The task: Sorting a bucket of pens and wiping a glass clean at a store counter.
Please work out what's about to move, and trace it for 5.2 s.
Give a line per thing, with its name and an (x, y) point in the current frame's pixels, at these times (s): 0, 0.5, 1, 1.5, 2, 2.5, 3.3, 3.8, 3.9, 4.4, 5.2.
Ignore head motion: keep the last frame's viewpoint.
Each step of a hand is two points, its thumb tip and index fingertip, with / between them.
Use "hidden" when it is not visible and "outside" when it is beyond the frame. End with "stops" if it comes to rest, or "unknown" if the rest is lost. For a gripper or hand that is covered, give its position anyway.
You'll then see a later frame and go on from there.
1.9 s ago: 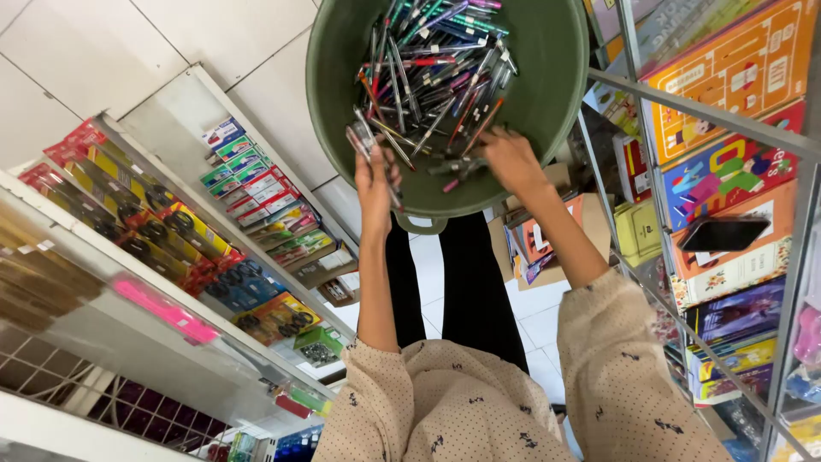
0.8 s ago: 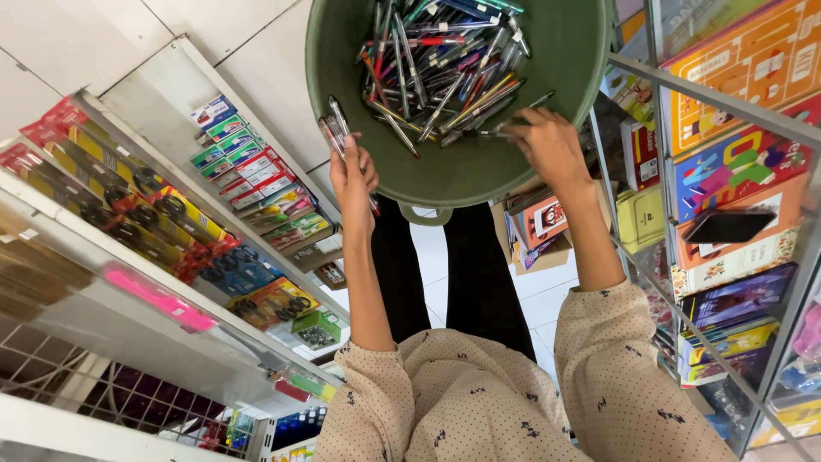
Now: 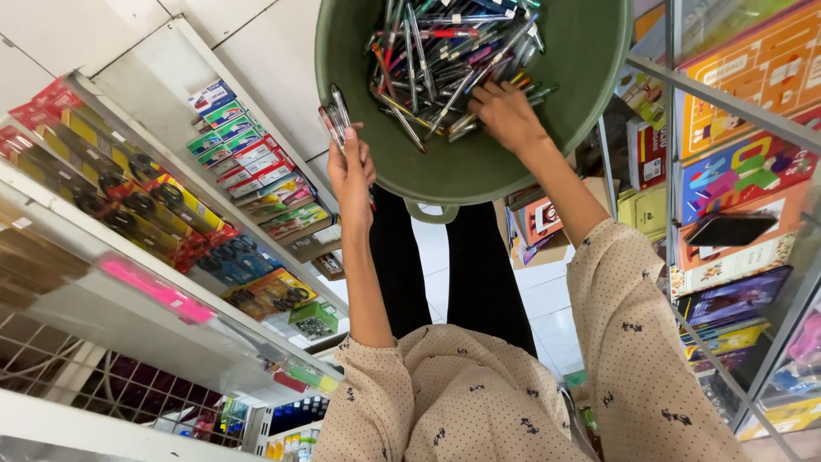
bunch of clear pens with coloured caps: (340, 131) (359, 128) (416, 120) (382, 132) (329, 140) (306, 142) (302, 145) (343, 134) (369, 130) (399, 154) (311, 152)
pile of assorted pens: (452, 67) (451, 63) (436, 61) (436, 61) (436, 61) (436, 61) (437, 58) (435, 55) (435, 55) (435, 55) (445, 53)
left hand: (348, 131)/(362, 126) (371, 131)/(376, 123) (428, 124)/(423, 115) (385, 124)/(402, 135) (327, 134)/(336, 123) (308, 139)/(308, 117) (304, 141)/(308, 120) (348, 131)/(361, 131) (380, 129)/(389, 141) (404, 138)/(419, 156) (324, 151)/(321, 136)
right hand: (490, 121)/(476, 110) (462, 124)/(461, 115) (440, 129)/(442, 121) (465, 103)/(458, 107) (472, 91)/(466, 97) (463, 130)/(464, 121) (423, 146)/(416, 138) (450, 127)/(444, 118) (446, 130)/(439, 121) (422, 178)/(408, 173) (409, 125)/(415, 115)

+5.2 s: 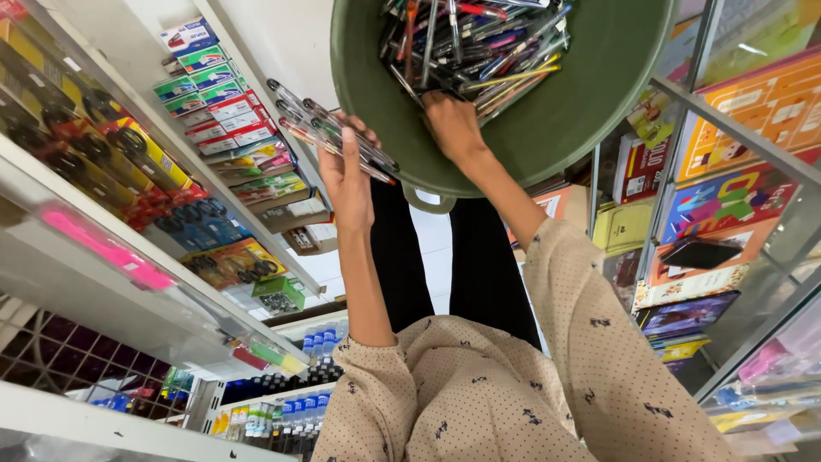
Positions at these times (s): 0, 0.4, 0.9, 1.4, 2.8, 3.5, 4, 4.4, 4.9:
bunch of clear pens with coloured caps: (333, 132) (342, 128) (361, 125) (339, 134) (346, 127) (353, 126) stops
pile of assorted pens: (477, 51) (476, 48) (476, 48) (467, 54) (464, 59) stops
left hand: (348, 134)/(345, 117) (359, 129)/(353, 109) (382, 124)/(380, 118) (356, 129)/(351, 118) (364, 124)/(361, 114) (371, 124)/(365, 111) stops
right hand: (426, 118)/(433, 109) (436, 142)/(434, 135) (430, 132)/(426, 128) (448, 17)/(427, 7) (482, 62)/(479, 40) (494, 137)/(478, 109) (482, 106)/(477, 84) (541, 75)/(530, 56) (495, 98)/(489, 51)

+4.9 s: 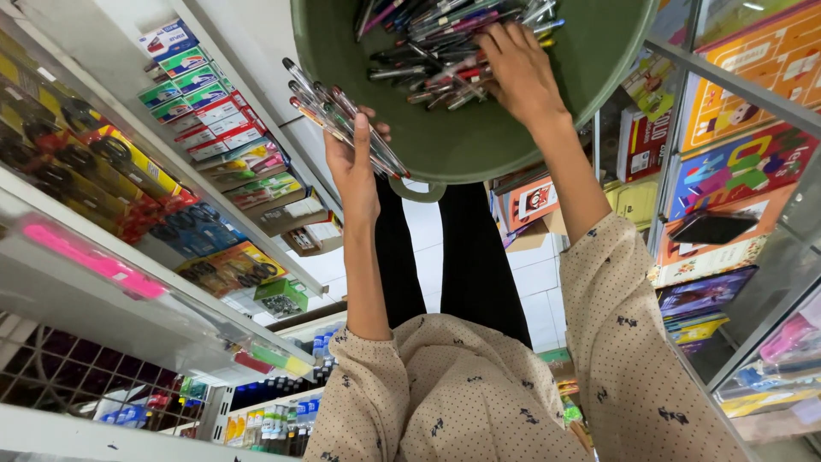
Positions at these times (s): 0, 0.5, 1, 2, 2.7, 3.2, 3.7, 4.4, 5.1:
right hand: (486, 81)/(477, 33) (492, 127)/(473, 115) (518, 69)/(504, 27) (503, 148)/(474, 107) (483, 44)/(463, 6) (485, 72)/(464, 45) (462, 24)/(458, 8) (485, 52)/(469, 32) (483, 94)/(472, 78)

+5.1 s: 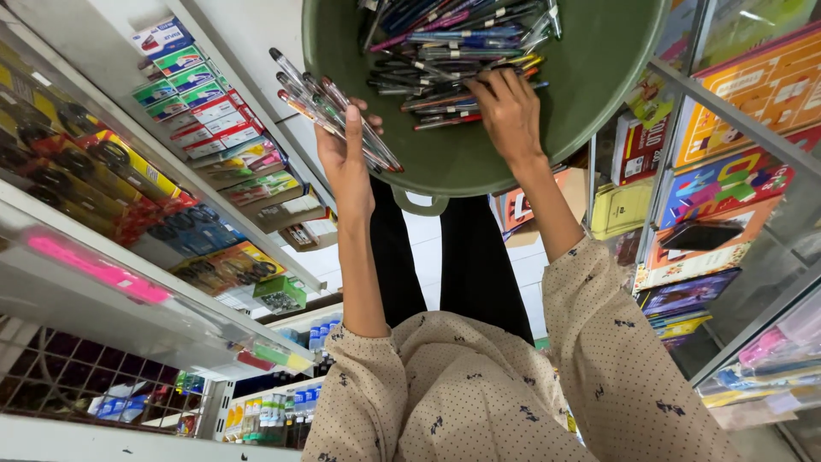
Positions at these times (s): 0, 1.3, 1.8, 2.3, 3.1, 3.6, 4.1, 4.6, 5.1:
bunch of clear pens with coloured caps: (336, 113) (334, 117) (332, 118) (332, 116) (339, 117) (351, 116) (376, 117) (508, 194) (728, 274)
pile of assorted pens: (459, 56) hidden (457, 55) (455, 54) (450, 58) (436, 60) (553, 4) stops
left hand: (351, 112)/(345, 98) (349, 114)/(345, 100) (347, 115)/(334, 92) (348, 113)/(343, 98) (356, 113)/(351, 101) (367, 113)/(355, 92) (390, 116)/(389, 102) (521, 200)/(522, 166) (728, 309)/(751, 259)

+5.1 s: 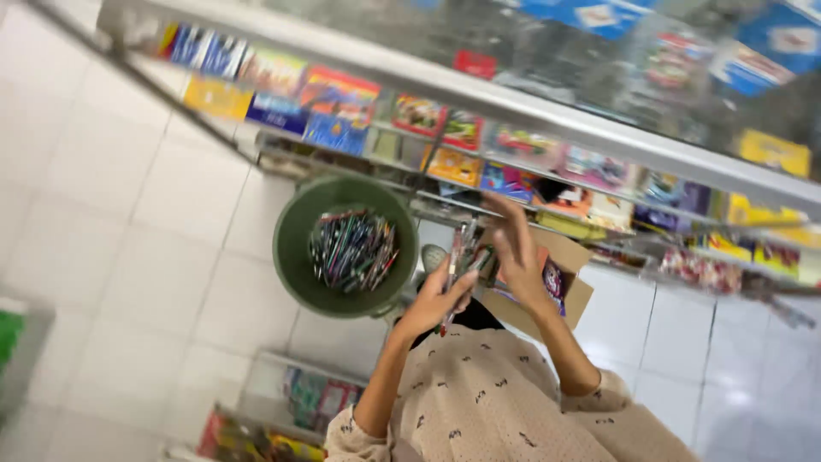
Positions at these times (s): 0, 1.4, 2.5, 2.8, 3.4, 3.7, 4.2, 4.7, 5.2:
bunch of clear pens with coloured caps: (459, 267) outside outside outside outside outside outside outside outside
blue-grey cloth: hidden (704, 31) (704, 31) (704, 31) (704, 31) (704, 31) (667, 12) outside outside
left hand: (473, 276)/(473, 249) outside outside outside outside outside outside outside outside
right hand: (487, 233)/(491, 199) (645, 21)/outside outside outside outside outside outside outside outside

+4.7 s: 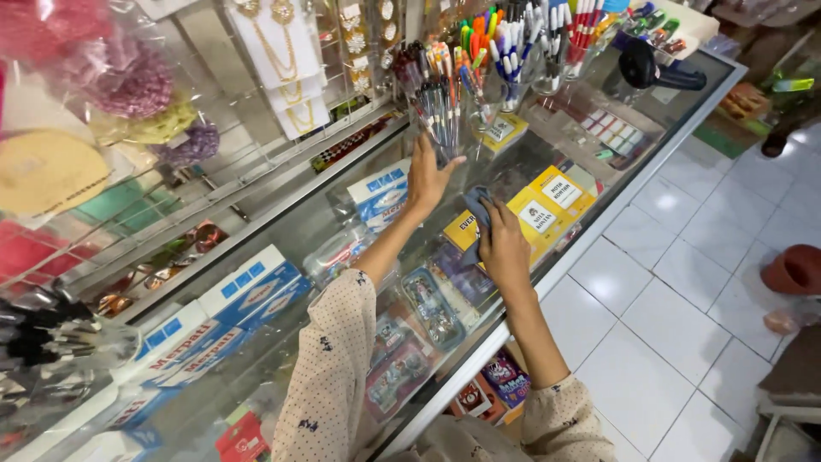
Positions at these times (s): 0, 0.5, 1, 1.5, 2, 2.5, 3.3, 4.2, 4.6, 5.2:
bunch of clear pens with coloured caps: (436, 103) (437, 99) (448, 151) stops
clear drinking glass: (441, 133) (444, 127) (456, 172) stops
clear drinking glass: (109, 344) (109, 344) (109, 344) (109, 344) (118, 252) (154, 313) (246, 350) (223, 342) (57, 445) outside
bunch of black pens: (49, 327) (49, 327) (49, 327) (49, 327) (87, 215) (120, 284) (138, 424) (306, 271) (175, 360) (114, 414)
blue-grey cloth: (480, 216) (468, 219) (535, 203) (496, 223) (471, 223) (459, 222) (425, 275) stops
left hand: (466, 160)/(427, 132) (460, 146)/(422, 130) (450, 202)/(437, 174) (255, 211)/(185, 209) (234, 196)/(172, 203) (289, 240)/(232, 210) (353, 311)/(318, 272) (341, 302)/(314, 268) (293, 297)/(224, 279) (280, 300)/(200, 282)
right hand: (484, 227)/(486, 199) (468, 223)/(472, 200) (522, 203)/(536, 182) (479, 238)/(482, 213) (463, 232)/(465, 208) (454, 226)/(459, 200) (302, 328)/(286, 286) (386, 226)/(405, 214) (316, 279)/(320, 236) (295, 295)/(293, 224)

